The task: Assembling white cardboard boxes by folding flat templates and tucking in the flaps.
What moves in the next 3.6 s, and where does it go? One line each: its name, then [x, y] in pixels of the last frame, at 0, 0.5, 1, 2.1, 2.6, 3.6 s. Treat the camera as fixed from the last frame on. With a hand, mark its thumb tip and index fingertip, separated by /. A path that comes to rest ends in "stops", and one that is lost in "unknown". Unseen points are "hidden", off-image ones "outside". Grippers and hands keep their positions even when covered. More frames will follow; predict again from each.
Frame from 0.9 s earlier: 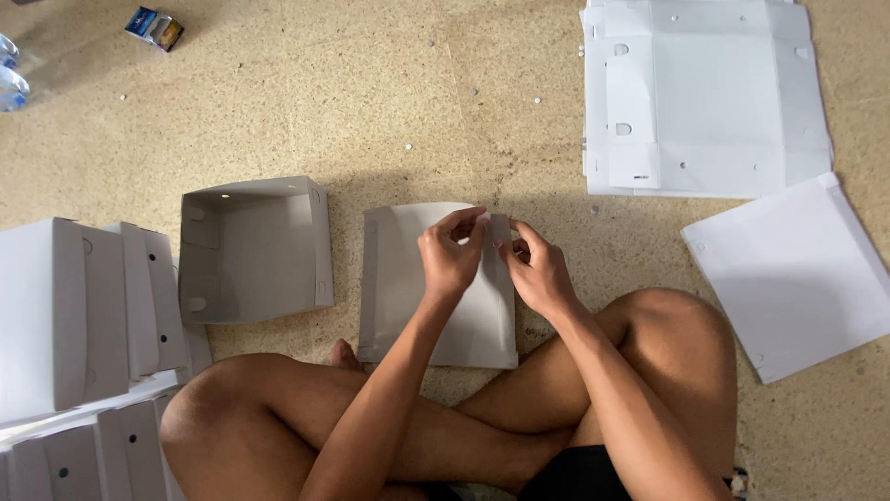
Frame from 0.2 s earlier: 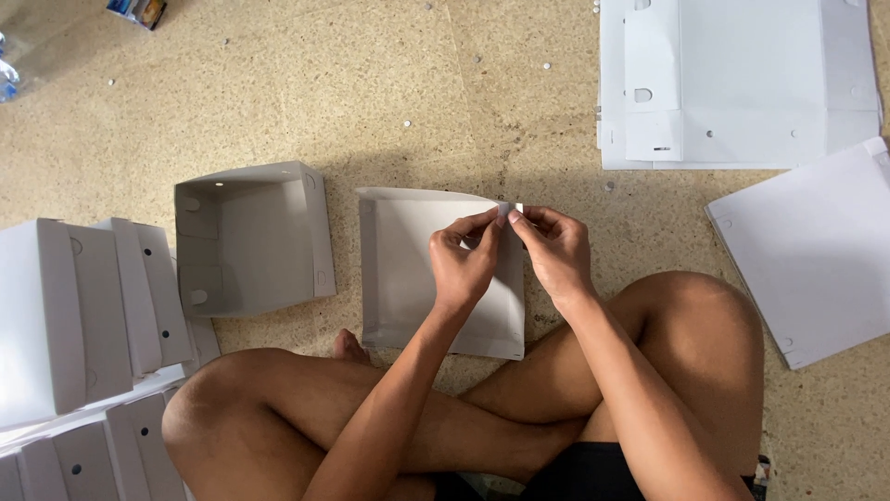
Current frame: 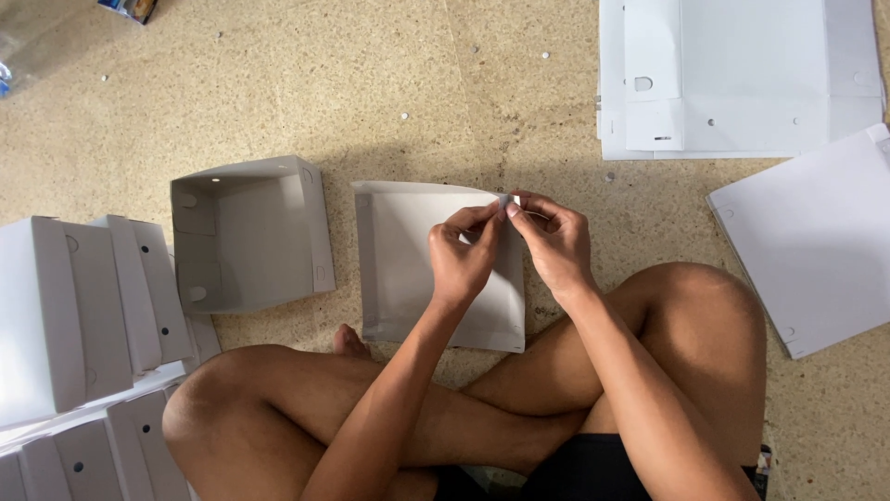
shallow white cardboard box lid: [439, 266] [440, 266] [433, 265] [420, 241] [416, 247] [437, 243]
left hand: [501, 216]/[502, 206] [501, 214]/[502, 206] [503, 213]/[498, 208] [498, 212]/[506, 202] [497, 216]/[509, 191] [482, 342]/[474, 302]
right hand: [508, 209]/[509, 206] [503, 209]/[508, 205] [510, 217]/[511, 208] [512, 215]/[513, 208] [510, 211]/[515, 219] [490, 279]/[524, 260]

